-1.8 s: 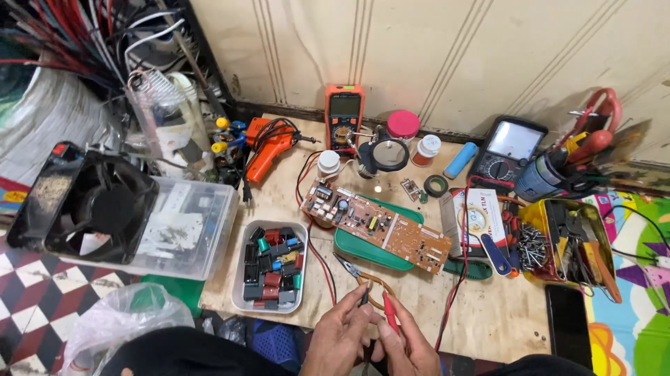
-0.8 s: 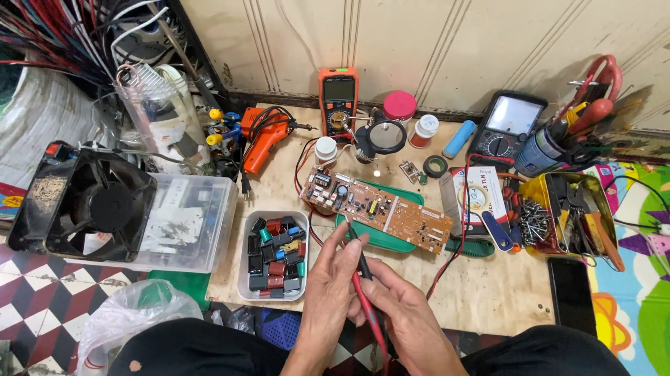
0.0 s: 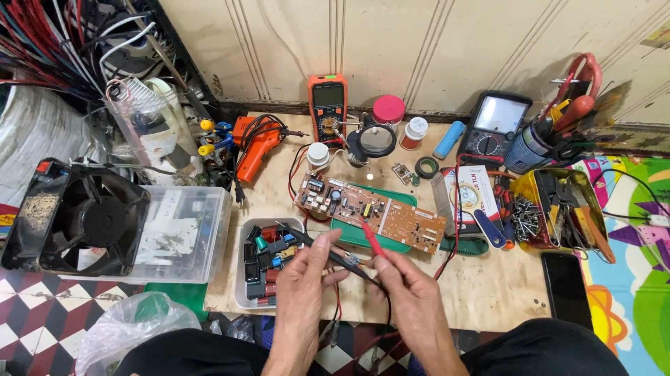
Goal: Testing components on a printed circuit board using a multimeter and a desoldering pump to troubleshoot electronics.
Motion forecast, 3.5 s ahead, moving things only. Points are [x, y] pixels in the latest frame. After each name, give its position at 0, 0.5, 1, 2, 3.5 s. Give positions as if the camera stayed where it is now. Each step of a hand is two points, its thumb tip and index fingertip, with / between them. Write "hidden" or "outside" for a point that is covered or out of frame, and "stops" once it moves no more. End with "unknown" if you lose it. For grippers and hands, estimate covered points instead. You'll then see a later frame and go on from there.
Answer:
red multimeter probe: [375, 245] [411, 241] [332, 260] [391, 250] [429, 232]
black multimeter probe: [327, 253] [338, 265] [409, 219] [366, 273] [323, 228]
left hand: [325, 238]/[341, 230] [341, 243]/[349, 236] [339, 236]/[347, 221] [348, 270]/[358, 219] [330, 219]/[335, 221]
right hand: [380, 265]/[371, 248] [405, 251]/[398, 237] [406, 245]/[398, 235] [377, 276]/[364, 259] [417, 217]/[406, 211]

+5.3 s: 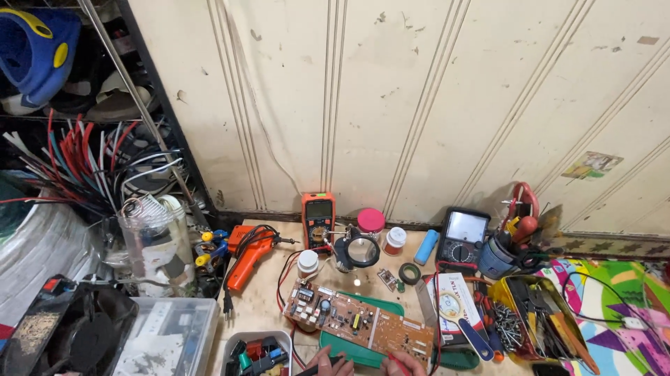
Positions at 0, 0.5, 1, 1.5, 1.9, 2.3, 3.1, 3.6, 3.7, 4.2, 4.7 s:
red multimeter probe: [402, 367] [400, 358] [400, 367] [393, 365] [408, 343] [410, 342] [408, 336] [406, 315] [402, 316] [396, 319] [396, 320]
black multimeter probe: [318, 368] outside [314, 366] [334, 347] [331, 342] [334, 341] [333, 340] [335, 339] [334, 340] [339, 344] [341, 348]
left hand: [318, 353]/[329, 349] [312, 361]/[322, 351] [336, 354]/[337, 342] [352, 343]/[353, 331] [350, 339]/[351, 330] [353, 337]/[356, 330] [353, 337]/[355, 329] [350, 342]/[353, 333] [352, 339]/[356, 330] [355, 339]/[359, 333] [355, 343]/[359, 336]
right hand: [389, 355]/[391, 350] [382, 337]/[382, 326] [378, 347]/[378, 335] [376, 349]/[375, 343] [382, 326]/[376, 330] [385, 327]/[378, 331] [383, 319]/[377, 331] [381, 314]/[376, 324] [379, 315]/[374, 325] stops

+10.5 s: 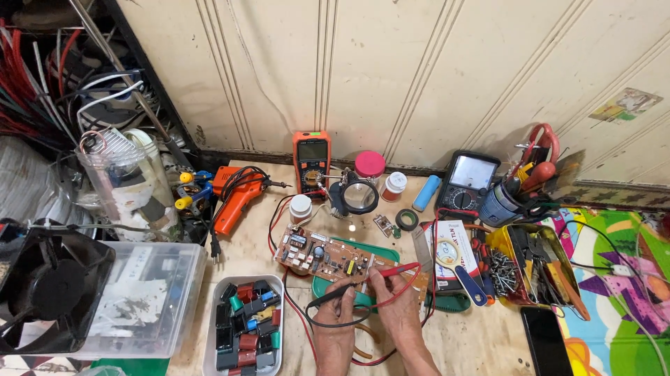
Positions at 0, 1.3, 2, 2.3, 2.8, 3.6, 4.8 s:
black multimeter probe: [333, 295] [333, 283] [331, 283] [338, 279] [340, 274] [325, 285] [329, 288]

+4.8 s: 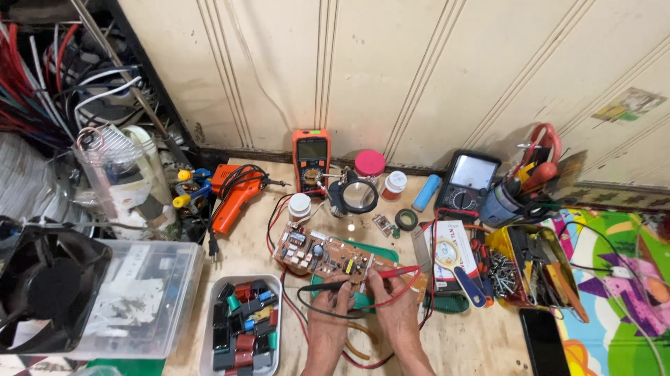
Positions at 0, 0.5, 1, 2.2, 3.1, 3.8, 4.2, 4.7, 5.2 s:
red multimeter probe: [394, 273] [394, 271] [394, 272] [392, 281] [387, 279] [401, 285] [406, 348] [460, 321] [454, 316]
black multimeter probe: [327, 286] [328, 286] [327, 286] [328, 283] [336, 278] [314, 292] [372, 340] [443, 310] [435, 268]
long brown and green circuit board: [350, 265] [350, 265] [350, 265] [350, 265] [350, 265] [350, 265] [350, 265] [357, 274] [361, 273]
left hand: [346, 284]/[351, 279] [348, 281]/[352, 278] [346, 282]/[350, 279] [348, 280]/[352, 278] [350, 278]/[355, 279] [339, 286]/[344, 281] [364, 332]/[372, 303] [348, 301]/[351, 277] [357, 276]/[361, 266]
right hand: [371, 271]/[366, 276] [372, 269]/[368, 275] [371, 269]/[367, 275] [368, 277]/[363, 285] [367, 280]/[364, 279] [377, 280]/[371, 279] [377, 330]/[375, 319] [457, 321]/[445, 306] [460, 310]/[448, 280]

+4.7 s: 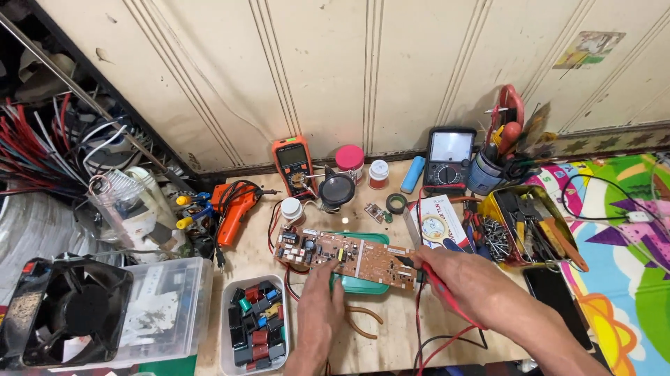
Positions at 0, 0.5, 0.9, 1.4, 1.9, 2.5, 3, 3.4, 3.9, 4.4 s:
red multimeter probe: [438, 282] [429, 278] [423, 271] [428, 272] [440, 275] [449, 282] [443, 229] [442, 206] [411, 199] [415, 205]
black multimeter probe: [421, 275] [406, 237] [404, 229] [409, 233] [418, 240] [425, 270] [417, 209] [413, 192] [386, 190] [392, 216]
long brown and green circuit board: [348, 257] [353, 256] [351, 257] [351, 255] [348, 260] [345, 246] [344, 210] [348, 207] [350, 215] [341, 219]
left hand: [338, 282]/[339, 260] [348, 259]/[351, 249] [350, 254]/[352, 249] [353, 254]/[352, 249] [333, 279]/[338, 230] [326, 268]/[324, 227] [323, 251]/[313, 199] [320, 261]/[323, 200] [311, 223]/[334, 204] [304, 220]/[350, 223]
right hand: [435, 282]/[423, 270] [435, 271]/[419, 246] [429, 271]/[417, 239] [439, 271]/[421, 243] [443, 267]/[433, 257] [447, 279]/[440, 281] [426, 227]/[425, 214] [412, 196]/[418, 185] [382, 188]/[389, 179] [383, 189]/[388, 181]

